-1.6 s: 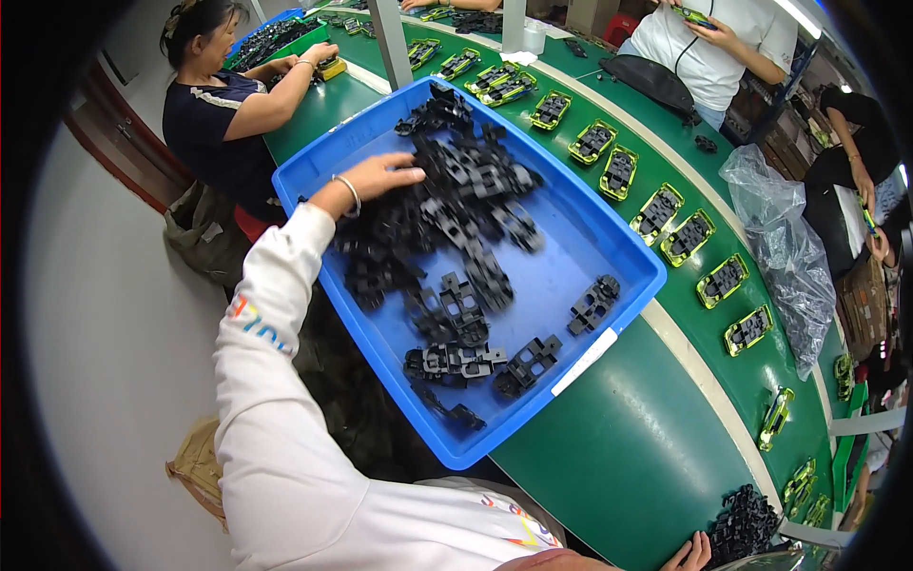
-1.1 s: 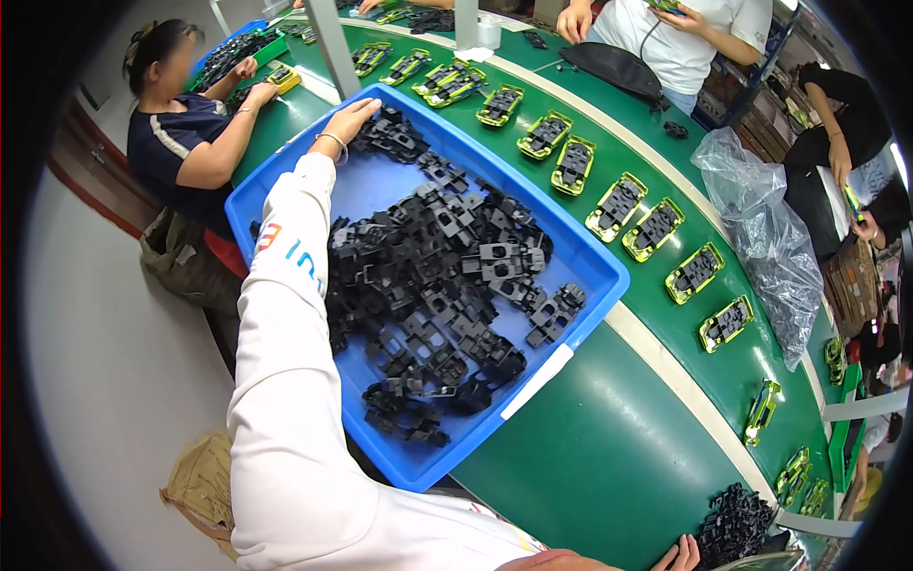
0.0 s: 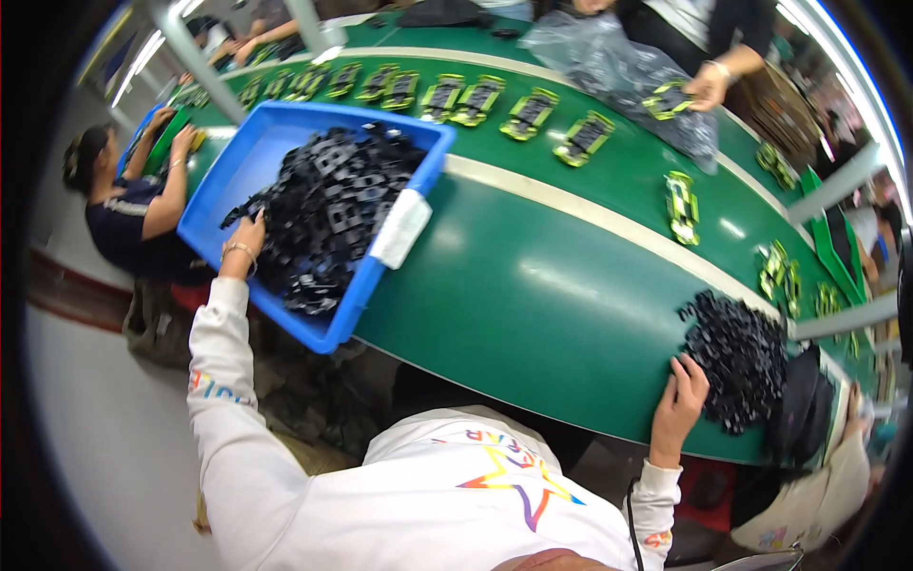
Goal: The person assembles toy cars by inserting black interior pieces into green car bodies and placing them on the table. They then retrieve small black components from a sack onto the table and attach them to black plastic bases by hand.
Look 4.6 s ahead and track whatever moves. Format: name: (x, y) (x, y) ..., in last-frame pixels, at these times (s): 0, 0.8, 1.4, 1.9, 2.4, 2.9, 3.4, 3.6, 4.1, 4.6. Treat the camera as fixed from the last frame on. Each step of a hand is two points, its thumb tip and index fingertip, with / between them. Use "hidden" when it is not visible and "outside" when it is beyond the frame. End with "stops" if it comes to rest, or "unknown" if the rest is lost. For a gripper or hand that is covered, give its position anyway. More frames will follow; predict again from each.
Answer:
green toy car body: (682, 207) (682, 207) (682, 207) (778, 278) (770, 269) (736, 243) (565, 244) (547, 241) (552, 242) (558, 243)
black plastic car interior base: hidden hidden hidden hidden hidden hidden hidden hidden (417, 204) (493, 204)
heap of black plastic interior bases: (331, 211) (350, 204) stops
left hand: (263, 211)/(248, 226) (456, 170)/(447, 131) (590, 294)/(601, 272) (608, 298)/(617, 283) (560, 312)/(574, 295) (392, 245)/(394, 211) (553, 230)/(582, 237) (521, 214)/(556, 222) (556, 239)/(570, 231) (525, 214)/(558, 221)
right hand: (676, 378)/(678, 362) (669, 373)/(673, 362) (674, 377)/(687, 355) (755, 279)/(775, 287) (766, 285)/(782, 273) (733, 269)/(744, 255) (566, 282)/(579, 249) (571, 260)/(576, 229) (425, 217)/(416, 196) (511, 169)/(495, 165)

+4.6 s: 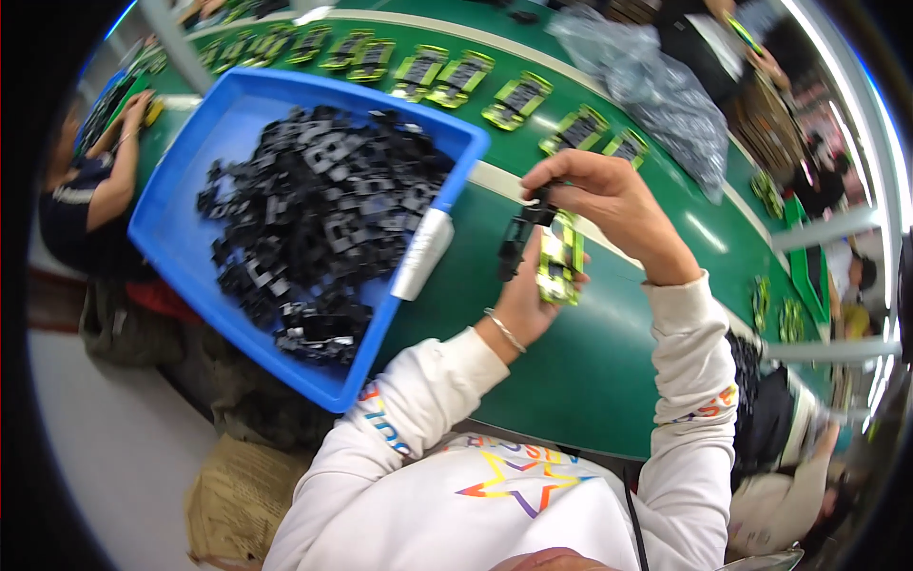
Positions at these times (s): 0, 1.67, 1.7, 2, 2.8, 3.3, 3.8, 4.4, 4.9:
black plastic car interior base: (524, 233) (600, 281) (596, 279) (582, 263) (561, 257) (565, 260) (567, 254) (574, 263) (557, 264)
left hand: (534, 228)/(569, 237) (533, 235)/(573, 237) (532, 235)/(574, 238) (524, 239)/(569, 241) (519, 234)/(565, 230) (521, 237)/(570, 242) (521, 241)/(570, 248) (567, 258)/(588, 253) (564, 258)/(565, 234)
right hand: (550, 192)/(530, 184) (589, 313)/(616, 275) (584, 307)/(611, 271) (562, 295)/(600, 252) (557, 303)/(583, 261) (570, 311)/(584, 268) (569, 307)/(573, 263) (574, 311)/(592, 270) (680, 376)/(684, 364)

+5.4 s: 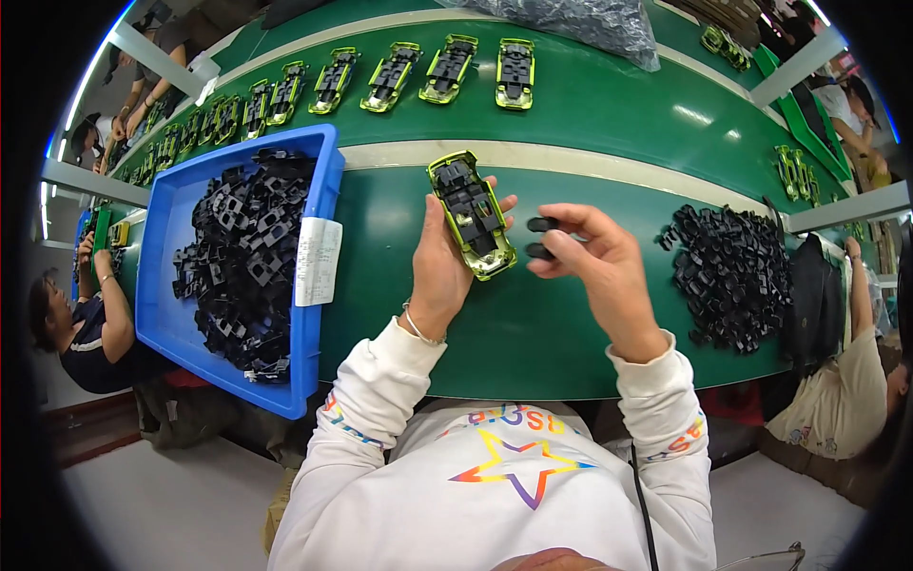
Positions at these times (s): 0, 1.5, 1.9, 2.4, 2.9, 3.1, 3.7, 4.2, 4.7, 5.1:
green toy car body: (472, 216) (471, 220) (485, 211) (577, 77) (523, 71) stops
black plastic car interior base: (469, 208) (469, 210) (483, 203) (577, 74) (524, 68) stops
small black seat piece: (541, 238) (474, 221) (490, 214) (578, 78) (523, 72) stops
black plastic car interior base: hidden hidden hidden hidden hidden hidden (269, 237) (501, 243) (493, 241) (501, 244)
small black seat piece: hidden hidden hidden hidden hidden hidden (669, 231) (631, 221) (496, 241) (503, 251)
left hand: (430, 194)/(471, 170) (471, 228)/(469, 175) (479, 214)/(468, 170) (357, 372)/(355, 296) (278, 236)/(268, 194) (287, 238)/(280, 200) (243, 230)/(256, 202) (503, 234)/(506, 219) (476, 256)/(490, 208) (487, 265)/(497, 211)
right hand: (553, 236)/(542, 212) (484, 215)/(492, 209) (502, 209)/(500, 207) (590, 78)/(588, 83) (607, 107)/(603, 97) (665, 200)/(653, 185) (685, 241)/(675, 223) (631, 232)/(629, 213) (518, 264)/(512, 246) (516, 268)/(515, 254)

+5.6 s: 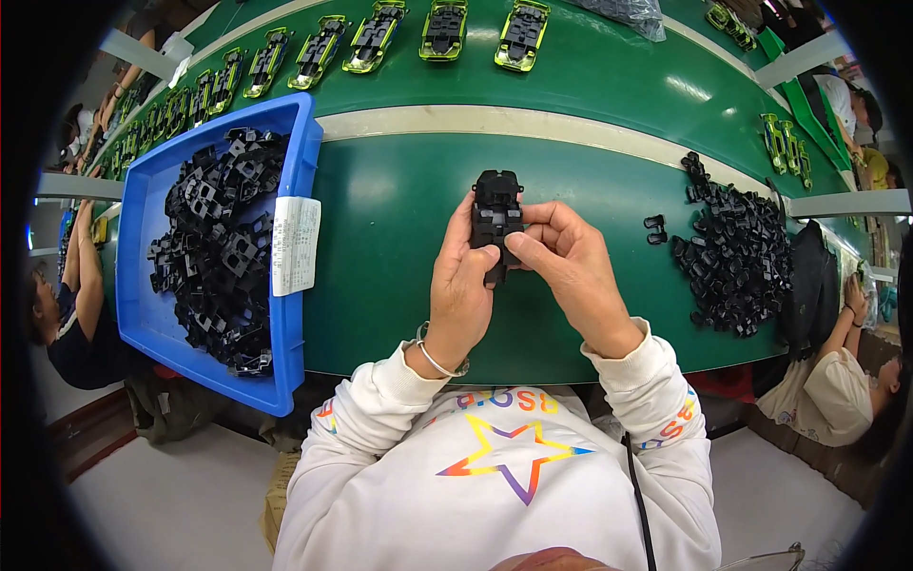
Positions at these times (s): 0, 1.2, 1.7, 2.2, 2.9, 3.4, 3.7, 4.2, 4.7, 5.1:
black plastic car interior base: (496, 223) (569, 160) stops
small black seat piece: (498, 233) (572, 166) stops
black plastic car interior base: hidden hidden hidden (161, 268) (413, 228) (452, 226) (434, 211) (462, 221) (448, 211) (501, 178)
small black seat piece: hidden hidden hidden (627, 207) (499, 227) (490, 235) (466, 247) (471, 232) (456, 227) (510, 183)
left hand: (490, 250)/(486, 187) (223, 289)/(204, 256) (221, 251)/(188, 222) (182, 256)/(176, 251) (395, 245)/(385, 231) (449, 252)/(416, 190) (450, 248)/(425, 204) (479, 258)/(454, 205) (464, 246)/(441, 194) (360, 308)/(335, 250)
right hand: (513, 237)/(513, 216) (689, 200)/(686, 175) (688, 198)/(682, 162) (636, 219)/(621, 174) (509, 222)/(490, 200) (502, 228)/(491, 210) (485, 245)/(475, 228) (487, 239)/(495, 229) (475, 237)/(475, 229) (529, 176)/(533, 165)

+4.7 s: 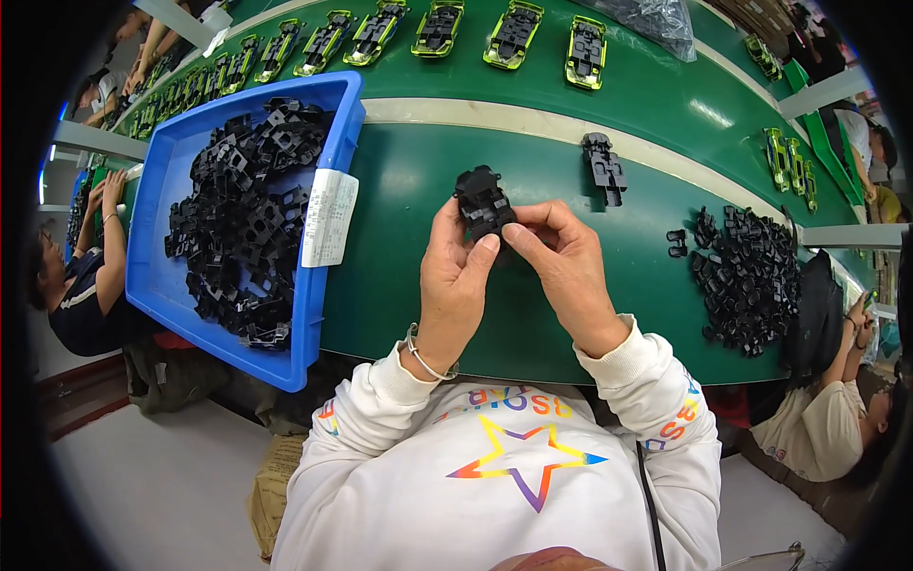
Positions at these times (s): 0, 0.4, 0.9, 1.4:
black plastic car interior base: (484, 206) (535, 180) (529, 171) (529, 171)
small black seat piece: (489, 221) (543, 186) (537, 174) (537, 174)
left hand: (497, 240)/(479, 188) (392, 286)/(374, 226) (265, 209)/(235, 194) (231, 218)/(230, 211)
right hand: (507, 234)/(507, 226) (562, 182)/(566, 172) (641, 194)/(647, 182) (672, 246)/(683, 237)

